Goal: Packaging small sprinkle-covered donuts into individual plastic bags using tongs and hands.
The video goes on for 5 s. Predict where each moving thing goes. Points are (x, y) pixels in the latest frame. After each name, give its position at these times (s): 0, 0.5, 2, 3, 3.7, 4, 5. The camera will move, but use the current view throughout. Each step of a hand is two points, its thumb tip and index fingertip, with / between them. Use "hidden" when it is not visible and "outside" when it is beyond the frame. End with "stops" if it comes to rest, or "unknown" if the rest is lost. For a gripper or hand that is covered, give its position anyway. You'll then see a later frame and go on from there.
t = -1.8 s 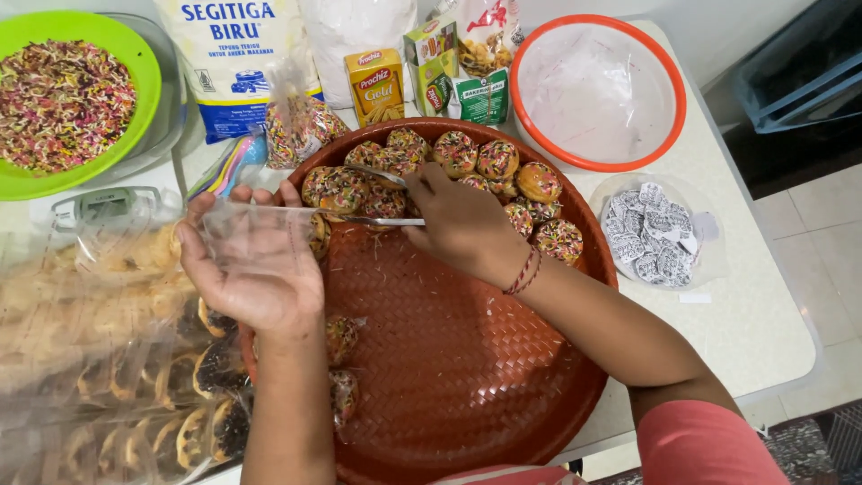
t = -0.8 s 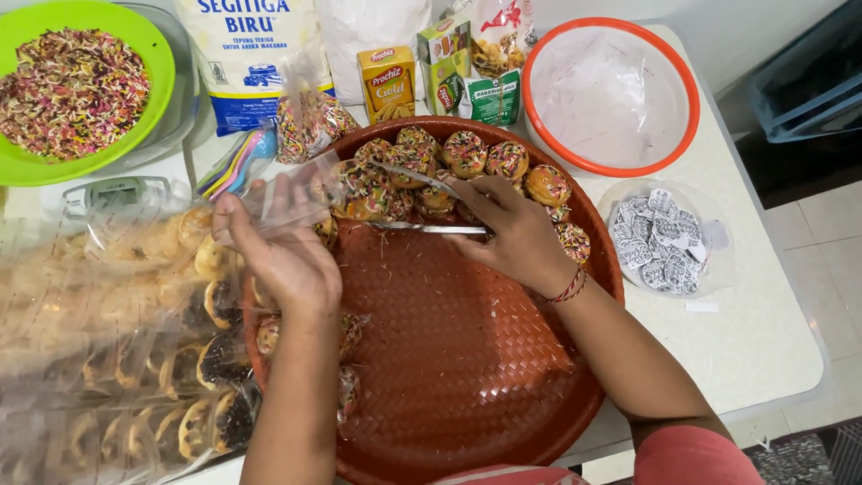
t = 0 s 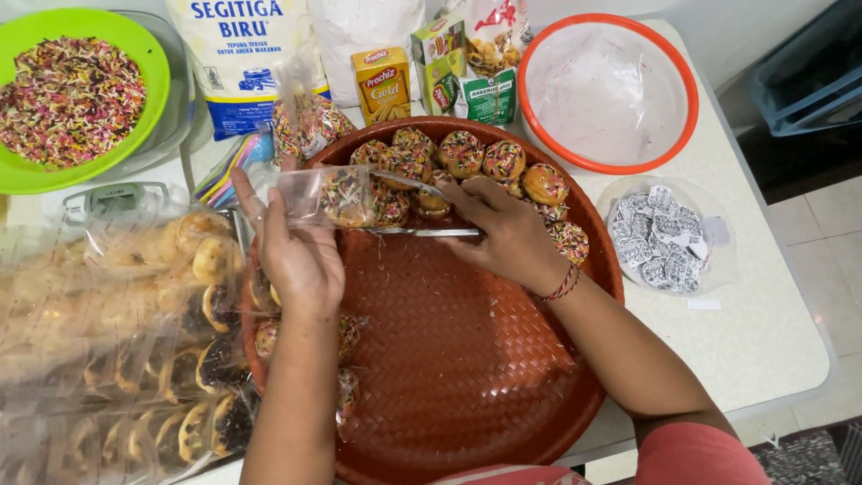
metal tongs: (424, 210) (424, 211) (431, 213) (431, 217) (431, 222) (435, 219) (444, 211)
clear plastic bag: (312, 197) (313, 197) (343, 175) (332, 196) (341, 197) (321, 192) (316, 274)
sprinkle-covered donut: (349, 198) (350, 201) (332, 179) (315, 196) (317, 194) (293, 190) (321, 276)
left hand: (263, 193)/(245, 175) (332, 192)/(261, 170) (347, 219)/(331, 168) (322, 188)/(280, 168) (346, 203)/(326, 182) (310, 198)/(293, 175) (320, 272)/(317, 249)
right hand: (442, 234)/(441, 187) (442, 235)/(439, 189) (444, 231)/(453, 180) (437, 233)/(436, 195) (431, 237)/(430, 200) (442, 239)/(440, 195) (458, 245)/(458, 191)

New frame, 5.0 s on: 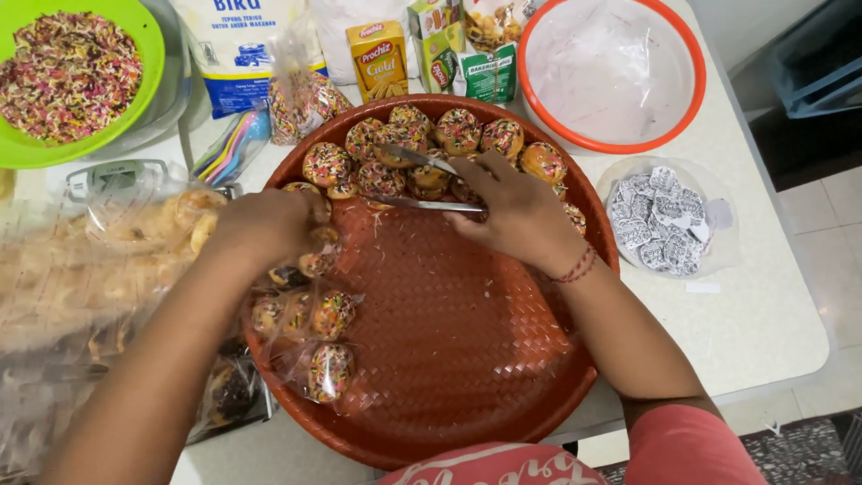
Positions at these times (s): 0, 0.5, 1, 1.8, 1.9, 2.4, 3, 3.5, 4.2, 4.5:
metal tongs: (438, 186) (470, 313) (480, 314) stops
clear plastic bag: hidden hidden hidden (596, 70) (595, 74) (504, 110) (412, 168) (415, 174) (408, 187) (410, 188)
left hand: (317, 247)/(315, 225) (418, 239)/(386, 207) (457, 310)/(447, 290) (422, 284)/(427, 277) (419, 283)/(425, 277) (438, 244)/(407, 198) (413, 186)/(406, 187) (420, 191)/(406, 193) (395, 179)/(415, 184) (406, 181)/(425, 177)
right hand: (453, 221)/(454, 166) (484, 341)/(457, 285) (581, 74)/(599, 42) (598, 99)/(594, 103) (585, 106)/(604, 104) (527, 125)/(510, 132) (459, 169)/(457, 160) (432, 196)/(425, 169) (416, 215)/(415, 208) (418, 231)/(416, 217)

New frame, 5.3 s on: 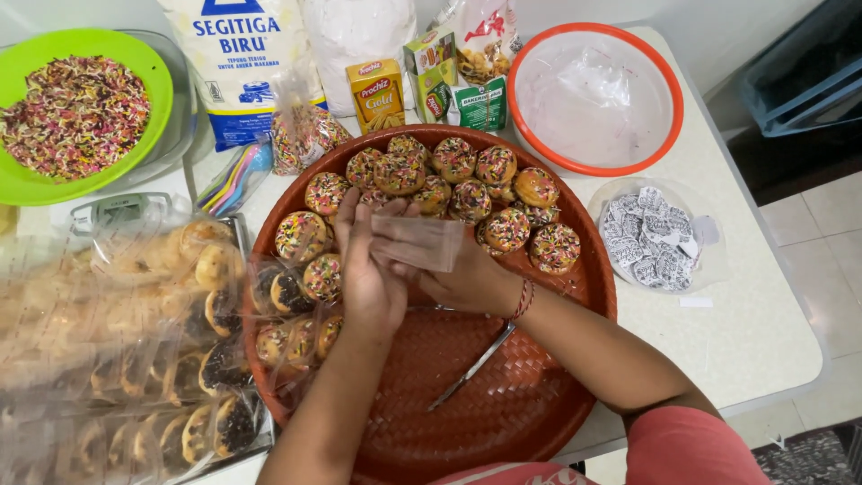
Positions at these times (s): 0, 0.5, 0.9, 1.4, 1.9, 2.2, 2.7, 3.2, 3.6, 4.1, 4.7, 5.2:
metal tongs: (478, 339) (478, 339) (464, 335) (468, 249) (446, 182) (441, 179) (424, 199) (423, 205) (435, 213) (430, 202) (430, 200) (427, 209)
clear plastic bag: (415, 242) (334, 222) (329, 223) (322, 222) (323, 220) (311, 214) (295, 212) (323, 210) (333, 209) (338, 194) (326, 197) (328, 202)
sprinkle-covered donut: (400, 171) (400, 171) (400, 171) (400, 171) (397, 174) (381, 163) (362, 192) (352, 199) (357, 205) (363, 190) (340, 192) (331, 202)
left hand: (358, 212)/(355, 191) (277, 218)/(280, 207) (272, 218)/(294, 209) (264, 215)/(287, 210) (263, 218)/(288, 208) (246, 221)/(261, 209) (231, 228)/(234, 222) (267, 214)/(246, 192) (301, 210)/(245, 175) (333, 204)/(280, 171) (324, 197)/(285, 180) (318, 194)/(302, 181)
right hand: (393, 266)/(368, 240) (467, 197)/(460, 175) (484, 379)/(449, 295) (494, 277)/(473, 226) (466, 212)/(468, 167) (465, 212)/(462, 157) (454, 224)/(449, 175) (449, 227)/(446, 181) (448, 240)/(442, 185) (452, 227)/(450, 175) (451, 226)/(448, 176) (447, 230)/(441, 187)

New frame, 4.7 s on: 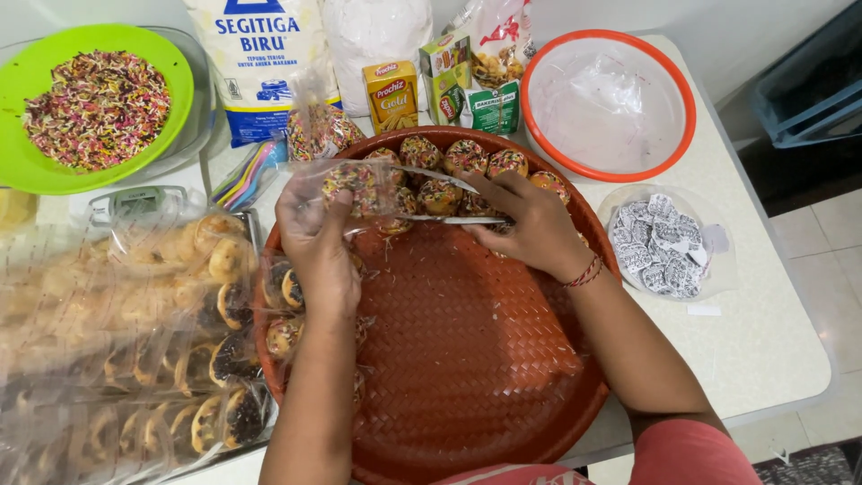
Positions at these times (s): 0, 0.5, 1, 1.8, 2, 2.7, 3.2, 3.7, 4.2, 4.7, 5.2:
metal tongs: (447, 199) (444, 208) (439, 215) (453, 194) (454, 186) (458, 194) (464, 193) (484, 338) (484, 354) stops
clear plastic bag: (342, 194) (345, 199) (349, 203) (321, 222) (355, 191) (362, 288) (359, 290) (357, 290) stops
sprinkle-covered donut: (356, 190) (347, 199) (338, 202) (311, 219) (352, 192) (365, 291) (364, 292) (360, 290) (354, 287) stops
clear plastic bag: hidden hidden hidden hidden hidden hidden hidden hidden hidden (585, 116) (564, 133)
left hand: (341, 194)/(303, 176) (336, 190)/(320, 177) (355, 189)/(321, 199) (349, 231)/(283, 200) (360, 232)/(323, 195) (361, 291)/(370, 268) (340, 293)/(351, 259) (421, 288)/(425, 290) (502, 284)/(469, 306) (463, 260)/(450, 246) (474, 246)/(449, 205)
right hand: (466, 227)/(464, 177) (461, 230)/(457, 187) (452, 235)/(448, 192) (465, 221)/(469, 172) (471, 213)/(473, 165) (467, 219)/(469, 175) (474, 216)/(474, 169) (503, 356)/(471, 315) (528, 278)/(518, 251) (598, 135)/(590, 123) (551, 141)/(545, 134)

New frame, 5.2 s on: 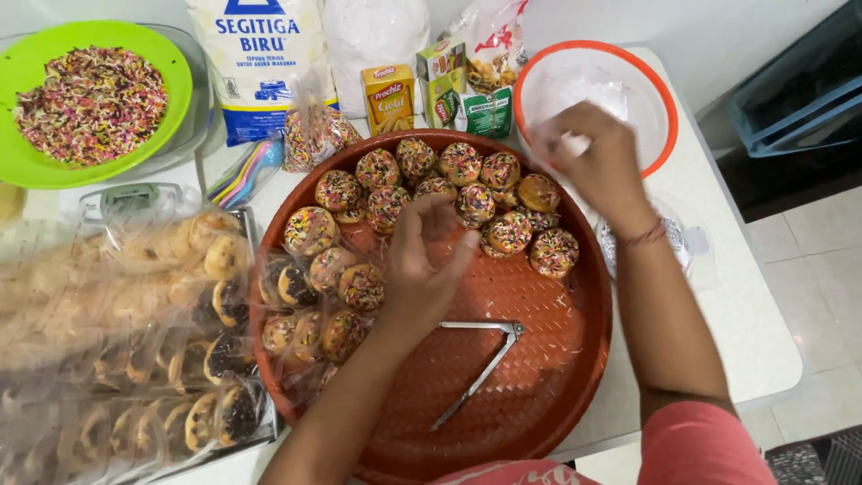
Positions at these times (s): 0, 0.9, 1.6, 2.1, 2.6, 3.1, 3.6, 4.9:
clear plastic bag: (555, 135) (423, 185) (456, 250) (445, 237) (452, 182) (425, 220) (426, 224) (335, 214)
left hand: (470, 240)/(446, 201) (431, 199)/(441, 191) (467, 239)/(472, 245) (448, 216)/(459, 241) (393, 176)/(394, 163) (391, 189)/(398, 191) (371, 182)/(383, 168) (285, 195)/(298, 188)
right hand: (543, 142)/(537, 135) (437, 218)/(434, 196) (528, 177)/(453, 217) (456, 234)/(454, 224) (446, 188)/(448, 190) (411, 256)/(396, 217) (401, 266)/(384, 215) (482, 381)/(449, 293)

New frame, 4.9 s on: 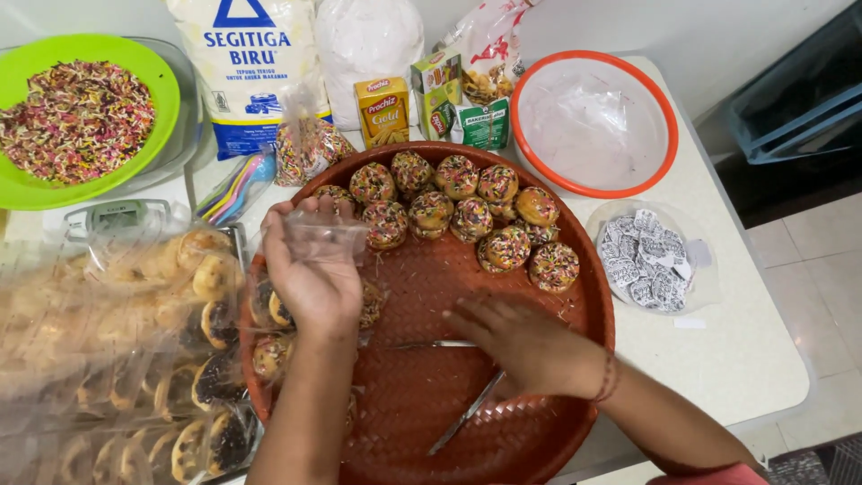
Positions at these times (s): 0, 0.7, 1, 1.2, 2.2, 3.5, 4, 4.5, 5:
metal tongs: (469, 372) (442, 248) (430, 247) (431, 243) (451, 225) (437, 230) stops
clear plastic bag: (326, 237) (321, 234) (323, 233) (322, 232) (309, 220) (342, 216) (342, 207) (332, 203) (331, 200)
sprinkle-covered donut: (385, 224) (385, 224) (385, 224) (385, 224) (384, 207) (381, 223) (386, 219) (372, 210) (365, 212)
left hand: (273, 219)/(287, 210) (266, 217)/(281, 207) (270, 217)/(285, 208) (270, 217)/(284, 207) (250, 218)/(268, 207) (291, 210)/(263, 182) (356, 206)/(285, 169) (347, 202)/(279, 181) (336, 194)/(317, 173)
right hand: (480, 406)/(445, 315) (458, 290)/(461, 233) (444, 282)/(447, 227) (443, 279)/(446, 225) (462, 254)/(466, 209) stops

